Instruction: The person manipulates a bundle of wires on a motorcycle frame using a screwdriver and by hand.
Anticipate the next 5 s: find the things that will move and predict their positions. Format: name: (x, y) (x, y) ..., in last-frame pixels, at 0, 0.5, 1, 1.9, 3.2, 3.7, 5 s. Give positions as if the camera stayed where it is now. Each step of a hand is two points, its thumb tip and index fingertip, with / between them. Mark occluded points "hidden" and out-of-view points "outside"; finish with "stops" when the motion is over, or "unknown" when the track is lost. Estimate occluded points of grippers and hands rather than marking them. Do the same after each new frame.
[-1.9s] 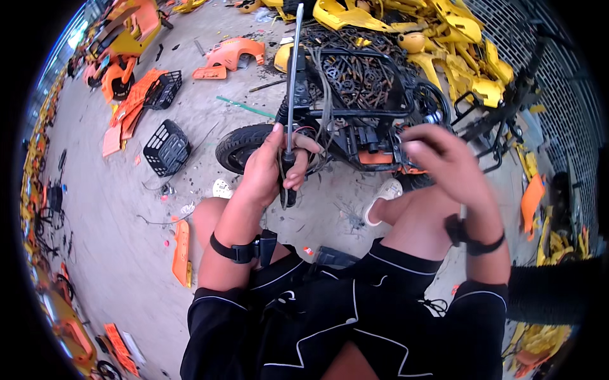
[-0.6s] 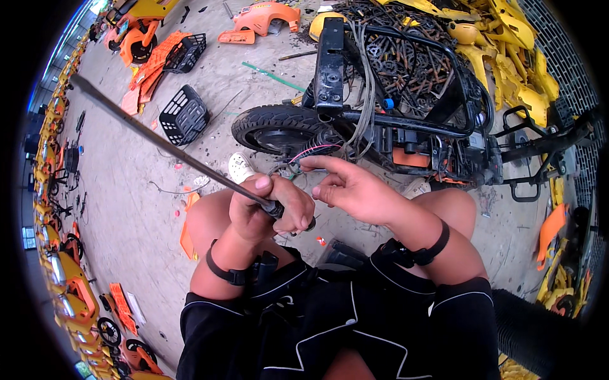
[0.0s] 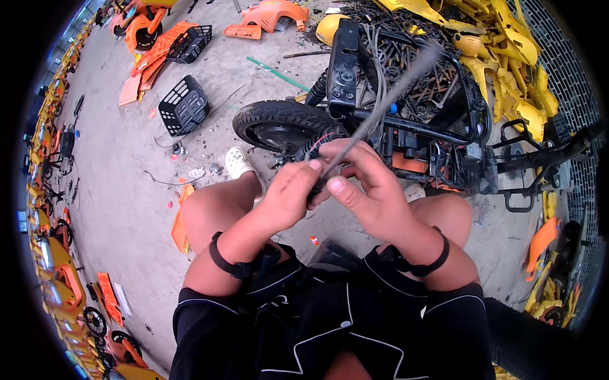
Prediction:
long screwdriver with black handle: (360, 133) (405, 125) (353, 140) (374, 134) (404, 137) (414, 135) (468, 122)
gray sheathed cable with pink and black wires: (314, 152) (315, 150) (328, 165) (336, 162) (347, 175) (357, 181) (339, 145)
left hand: (314, 160)/(327, 193) (335, 172)/(348, 166) (349, 203)/(352, 180) (322, 168)/(329, 154) (330, 184)/(343, 173) (341, 200)/(344, 188) (322, 159)/(325, 155)
right hand: (334, 181)/(324, 156) (402, 138)/(391, 145) (336, 184)/(337, 172) (343, 177)/(345, 173) (384, 146)/(364, 143) (385, 152)/(382, 124) (454, 120)/(447, 110)

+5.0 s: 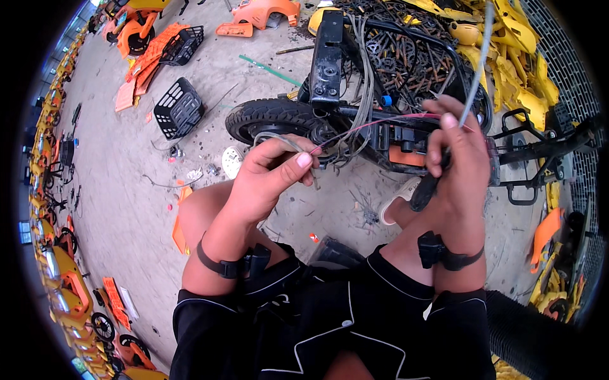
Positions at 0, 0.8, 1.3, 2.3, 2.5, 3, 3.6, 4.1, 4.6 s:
long screwdriver with black handle: (464, 114) (457, 64) (445, 62) (453, 80) stops
gray sheathed cable with pink and black wires: (324, 145) (338, 149) (325, 143) (345, 157) (346, 158) (341, 160) (332, 162) (339, 160) (351, 166)
left hand: (307, 161)/(311, 156) (317, 155)/(323, 151) (311, 150)/(320, 147) (329, 160)/(338, 157) (327, 153)/(339, 153) (323, 149)/(333, 160) (316, 147)/(329, 158) (321, 146)/(334, 154) (337, 154)/(348, 157)
right hand: (449, 113)/(441, 102) (462, 76)/(467, 66) (456, 72)/(458, 65) (365, 149)/(350, 143) (370, 149)/(355, 146) (387, 147)/(354, 139) (387, 137)/(349, 129) (402, 131)/(367, 118) (417, 125)/(382, 112)

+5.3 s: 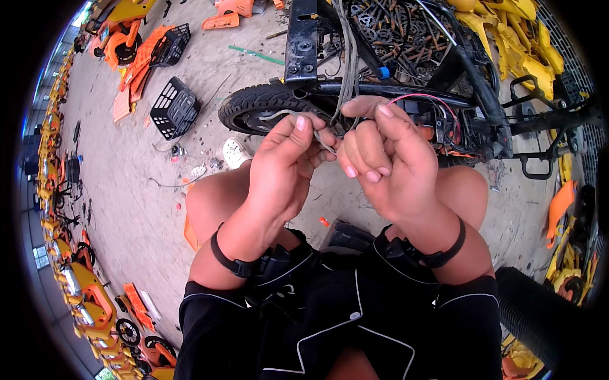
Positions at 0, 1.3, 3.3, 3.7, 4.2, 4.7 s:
gray sheathed cable with pink and black wires: (334, 150) (326, 157) (318, 171) (307, 177) (309, 150) (308, 138)
left hand: (297, 117)/(320, 124) (306, 119)/(320, 127) (285, 95)/(297, 102) (260, 82)/(274, 85) (244, 81)/(262, 84) (298, 122)/(264, 79)
right hand: (387, 110)/(345, 111) (360, 132)/(326, 146) (345, 158)/(326, 179) (353, 193)/(328, 216) (388, 132)/(355, 140) (372, 92)/(336, 88)

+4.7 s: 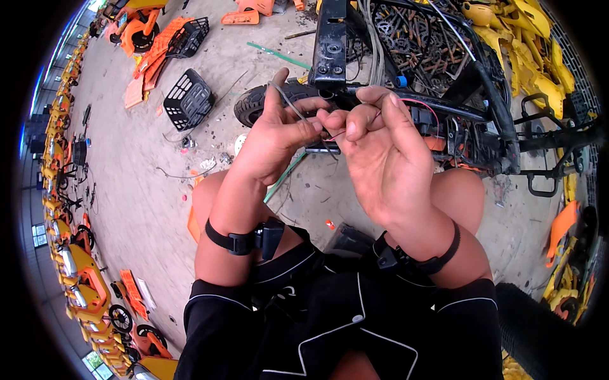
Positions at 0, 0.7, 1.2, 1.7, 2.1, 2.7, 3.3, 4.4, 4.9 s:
gray sheathed cable with pink and black wires: (330, 138) (335, 141) (325, 143) (323, 137) (329, 139) (333, 138) (338, 135) (302, 121) (304, 133)
left hand: (321, 122)/(288, 77) (327, 131)/(311, 86) (311, 128)/(312, 108) (306, 119)/(310, 106) (313, 116)/(320, 107) (319, 117)/(327, 111) (312, 104)/(330, 112) (278, 78)/(285, 82) (276, 82)/(277, 82)
right hand: (397, 99)/(364, 92) (421, 97)/(388, 85) (345, 174)/(339, 128) (360, 149)/(340, 126) (352, 150)/(336, 126) (379, 137)/(353, 129) (401, 95)/(369, 91) (341, 95)/(319, 109) (345, 113)/(328, 127)

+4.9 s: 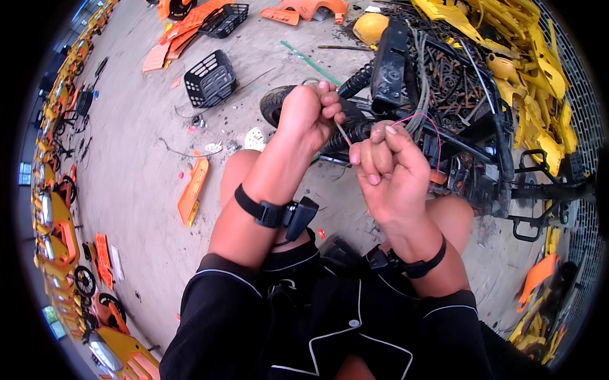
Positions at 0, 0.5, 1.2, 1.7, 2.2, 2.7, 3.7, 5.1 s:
long screwdriver with black handle: (487, 95) (487, 95) (487, 95) (487, 95) (487, 95) (487, 95) (509, 145) (373, 134)
gray sheathed cable with pink and black wires: (346, 139) (333, 152) (335, 167) (361, 146) (350, 151) (357, 142) (346, 159) (346, 148)
left hand: (326, 86)/(329, 86) (262, 73)/(262, 65) (253, 70)/(266, 71) (344, 129)/(368, 154) (324, 128)/(333, 131) (337, 127)/(342, 127) (348, 142)/(357, 138) (343, 148)/(340, 141)
right hand: (393, 130)/(378, 138) (417, 182)/(400, 196) (465, 188)/(448, 195) (424, 115)/(403, 108) (439, 161)/(416, 160) (507, 151)/(498, 151) (488, 168)/(478, 141) (398, 183)/(391, 143)

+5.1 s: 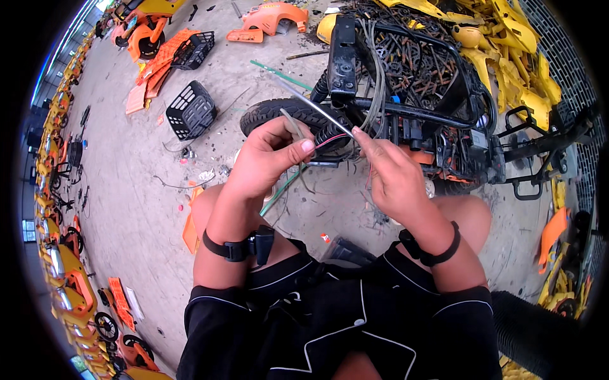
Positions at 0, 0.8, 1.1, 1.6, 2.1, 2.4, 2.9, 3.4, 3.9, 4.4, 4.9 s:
long screwdriver with black handle: (343, 128) (365, 161) (367, 144) (372, 177) (349, 165) (353, 155) (366, 139) (372, 141) (338, 181) (335, 191) (343, 183)
gray sheathed cable with pink and black wires: (316, 146) (309, 160) (311, 147) (319, 176) (337, 163) (341, 154) (344, 148) (344, 148) (331, 149) (329, 147) (326, 142)
left hand: (313, 146)/(310, 141) (304, 152)/(306, 148) (304, 144)/(301, 143) (316, 171)/(317, 165) (333, 150)/(334, 145) (337, 143)/(336, 141) (346, 139)/(346, 140) (332, 120)/(342, 137) (328, 121)/(336, 135) (322, 118)/(329, 128) (311, 113)/(320, 122)
right hand: (377, 169)/(359, 131) (394, 172)/(377, 157) (400, 169)/(386, 150) (403, 178)/(386, 166) (388, 175)/(368, 160) (384, 171)/(362, 159) (365, 152)/(354, 137) (363, 141)/(348, 152) (327, 160)/(342, 175) (330, 168)/(347, 182) (335, 163)/(353, 174)

